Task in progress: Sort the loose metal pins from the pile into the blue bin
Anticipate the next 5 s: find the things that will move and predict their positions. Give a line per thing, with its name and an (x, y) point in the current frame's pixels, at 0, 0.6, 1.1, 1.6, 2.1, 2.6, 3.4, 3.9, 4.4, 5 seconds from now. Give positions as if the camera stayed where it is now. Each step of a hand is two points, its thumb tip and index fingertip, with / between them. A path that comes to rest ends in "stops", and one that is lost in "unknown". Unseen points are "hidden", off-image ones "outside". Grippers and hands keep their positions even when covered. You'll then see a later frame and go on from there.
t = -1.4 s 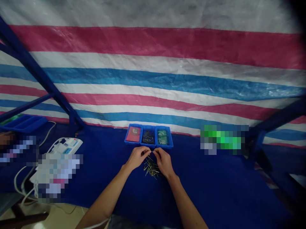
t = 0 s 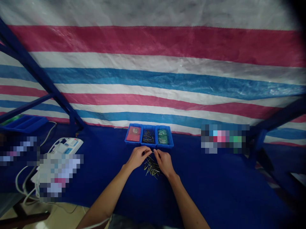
right hand: (155, 150)/(156, 159) (153, 152)/(152, 149) (155, 151)/(151, 150) (155, 151)/(152, 151) (155, 151)/(152, 152) (155, 151)/(153, 154) (155, 150)/(156, 158) (154, 152)/(152, 152) (154, 151)/(152, 153) (154, 151)/(153, 155)

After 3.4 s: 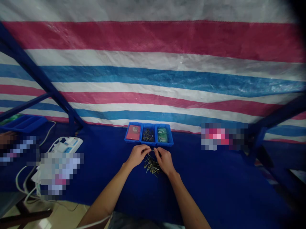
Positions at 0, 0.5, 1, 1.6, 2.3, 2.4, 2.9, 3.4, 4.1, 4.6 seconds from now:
right hand: (155, 149)/(156, 157) (154, 150)/(152, 150) (154, 150)/(152, 151) (154, 150)/(153, 153) (155, 149)/(156, 156) (155, 149)/(157, 157) (155, 149)/(156, 157) (154, 150)/(152, 150) (156, 149)/(154, 153) (156, 149)/(156, 156)

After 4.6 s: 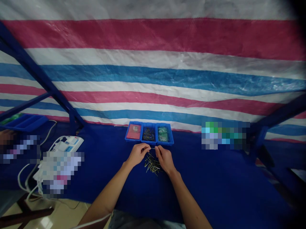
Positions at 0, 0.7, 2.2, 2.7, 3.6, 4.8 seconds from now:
right hand: (156, 148)/(157, 155) (156, 148)/(154, 151) (156, 148)/(158, 155) (156, 148)/(157, 157) (155, 149)/(151, 148) (154, 149)/(153, 153)

